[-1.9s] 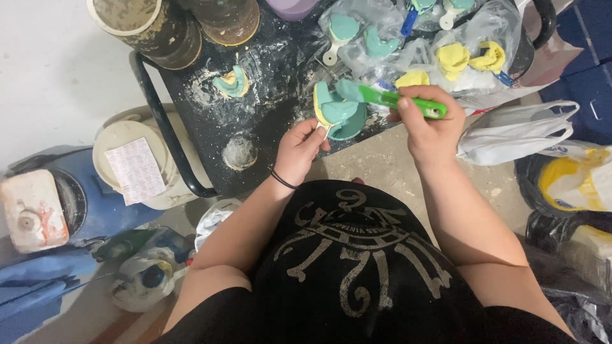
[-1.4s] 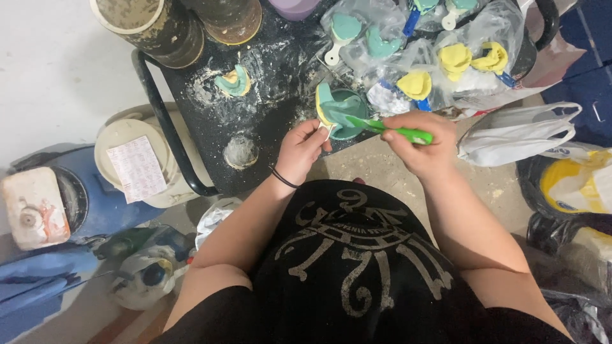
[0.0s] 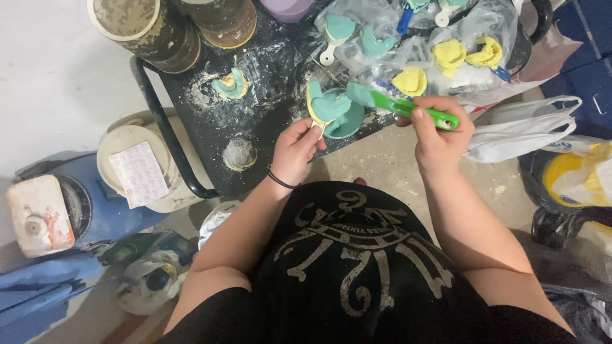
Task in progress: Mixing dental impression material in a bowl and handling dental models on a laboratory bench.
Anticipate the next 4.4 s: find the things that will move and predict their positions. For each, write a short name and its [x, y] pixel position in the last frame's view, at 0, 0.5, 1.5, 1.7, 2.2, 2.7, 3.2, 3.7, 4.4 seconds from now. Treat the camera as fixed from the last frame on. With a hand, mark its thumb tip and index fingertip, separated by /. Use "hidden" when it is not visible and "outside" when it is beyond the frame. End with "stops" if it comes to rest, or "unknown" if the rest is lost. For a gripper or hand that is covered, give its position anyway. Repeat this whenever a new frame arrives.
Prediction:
green mixing spatula: [402, 107] [409, 104] [400, 103] [395, 105] [356, 132] [366, 128] [379, 119] [364, 130] [377, 123]
white-handled impression tray with teal plaster: [324, 108] [322, 110] [320, 106] [315, 105] [304, 110] [300, 110] [330, 110] stops
left hand: [318, 127]/[325, 127] [316, 130]/[322, 130] [314, 127]/[320, 128] [310, 124]/[316, 125] [304, 127]/[308, 127] [301, 127]/[303, 128] [334, 136]/[333, 132] [339, 136]/[337, 139] [336, 136]/[337, 134]
right hand: [408, 107]/[412, 102] [429, 105]/[428, 99] [415, 106]/[418, 100] [414, 108]/[415, 101] [358, 137]/[359, 128] [388, 122]/[376, 127] [382, 130]/[389, 117] [365, 139]/[367, 128] [376, 130]/[377, 121]

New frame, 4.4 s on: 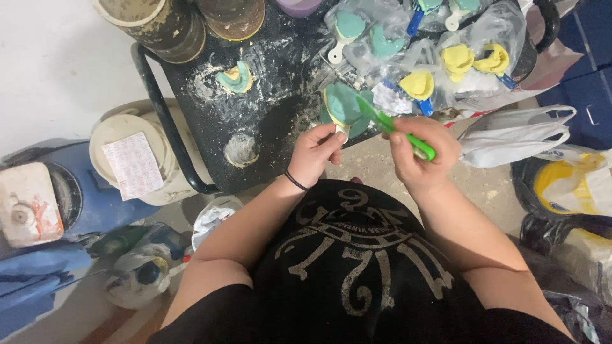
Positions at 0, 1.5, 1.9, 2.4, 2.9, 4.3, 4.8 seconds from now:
green mixing spatula: [390, 126] [383, 116] [386, 115] [401, 130] [389, 140] [416, 127] [379, 122]
white-handled impression tray with teal plaster: [340, 106] [348, 114] [347, 113] [342, 111] [342, 111] [341, 114] [310, 104]
left hand: [343, 136]/[344, 134] [347, 142]/[348, 138] [347, 142]/[348, 139] [344, 139]/[345, 136] [343, 138]/[344, 134] [340, 138]/[342, 134] [310, 125]/[310, 122]
right hand: [389, 133]/[390, 124] [384, 128]/[382, 119] [389, 118]/[386, 115] [398, 134]/[399, 127] [391, 146]/[390, 140] [427, 133]/[430, 125] [385, 125]/[387, 117]

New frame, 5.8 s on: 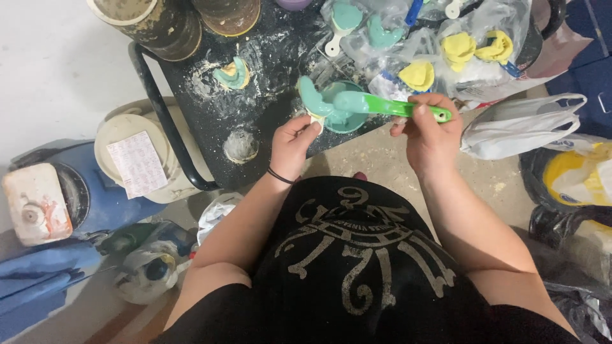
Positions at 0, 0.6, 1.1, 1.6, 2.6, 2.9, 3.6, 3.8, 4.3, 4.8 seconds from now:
green mixing spatula: [392, 107] [392, 121] [398, 115] [413, 110] [385, 121] [380, 116] [368, 119] stops
white-handled impression tray with teal plaster: [317, 102] [328, 104] [328, 104] [328, 104] [327, 106] [326, 105] [328, 58] [359, 47] [376, 75] [375, 84]
left hand: [320, 123]/[319, 119] [330, 127]/[331, 120] [329, 127]/[329, 119] [328, 128]/[328, 121] [330, 130]/[331, 125] [328, 129]/[330, 123] [308, 79]/[315, 76] [340, 62]/[341, 62] [356, 82]/[359, 76] [358, 87]/[358, 85]
right hand: [417, 106]/[414, 101] [389, 131]/[398, 117] [402, 127]/[411, 114] [418, 121]/[426, 108] [384, 132]/[391, 120] [380, 128]/[387, 117] [373, 122]/[376, 115] [407, 118]/[400, 119] [433, 96]/[426, 110] [429, 100]/[424, 110]

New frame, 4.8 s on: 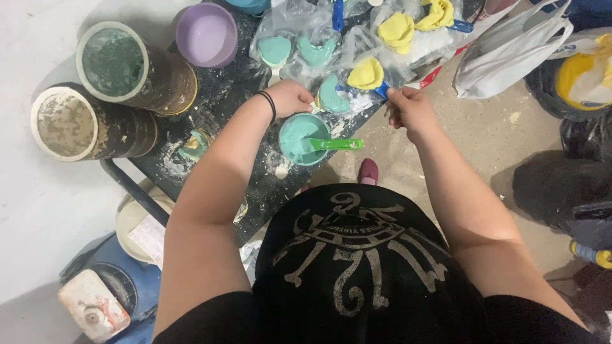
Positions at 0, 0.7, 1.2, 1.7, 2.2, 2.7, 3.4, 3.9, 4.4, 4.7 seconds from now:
green mixing spatula: [335, 144] [335, 144] [335, 144] [333, 143] [331, 142] [452, 125] outside outside outside outside
teal mixing bowl: [305, 140] [305, 140] [305, 140] [305, 140] [300, 143] [419, 118] outside outside outside outside
yellow impression in blue-handled tray: [366, 75] [372, 69] [488, 97] [300, 135] [241, 137] [351, 96] outside outside outside outside
left hand: [314, 108]/[314, 103] [316, 77]/[317, 80] [321, 60]/[334, 48] [333, 173]/[339, 148] [251, 157]/[264, 149] [365, 122]/[381, 125] outside outside outside outside
right hand: [388, 92]/[387, 103] [398, 85]/[392, 97] [509, 115]/[500, 123] [337, 156]/[335, 172] [338, 141]/[341, 121] [479, 118]/[463, 104] outside outside outside outside

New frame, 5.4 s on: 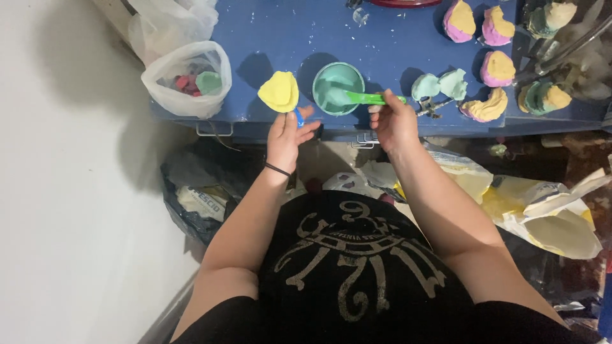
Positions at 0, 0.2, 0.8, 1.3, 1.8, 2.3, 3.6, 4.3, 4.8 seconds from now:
green mixing spatula: [367, 98] [377, 83] [376, 102] [387, 92] [364, 89] [369, 86] [370, 90] stops
yellow impression in blue-handled tray: [279, 93] [296, 89] [333, 99] [308, 94] [280, 115] [326, 106] [333, 107] stops
left hand: [290, 111]/[304, 109] [297, 113]/[310, 117] [325, 123]/[331, 135] [299, 118]/[308, 121] [277, 136]/[289, 142] [318, 126]/[329, 133] stops
right hand: [387, 89]/[376, 96] [400, 75]/[396, 80] [375, 112]/[381, 98] [391, 96]/[391, 86] [359, 91]/[360, 85] [366, 81]/[369, 84] [373, 85]/[379, 85] stops

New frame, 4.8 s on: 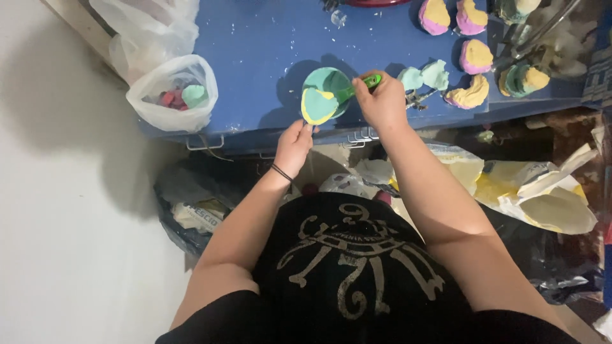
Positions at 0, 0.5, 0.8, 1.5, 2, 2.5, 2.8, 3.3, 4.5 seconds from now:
left hand: [308, 124]/[316, 130] [306, 125]/[314, 129] [304, 124]/[313, 127] [307, 123]/[314, 127] [309, 125]/[317, 128] [306, 123]/[315, 130] [306, 123]/[315, 130] [306, 125]/[314, 127] [300, 119]/[303, 120]
right hand: [358, 83]/[361, 83] [356, 86]/[360, 85] [356, 85]/[360, 84] [358, 85]/[361, 84] [358, 84]/[361, 84] [358, 84]/[362, 84] [356, 85]/[360, 84] [356, 84]/[359, 84] [353, 95]/[354, 89]

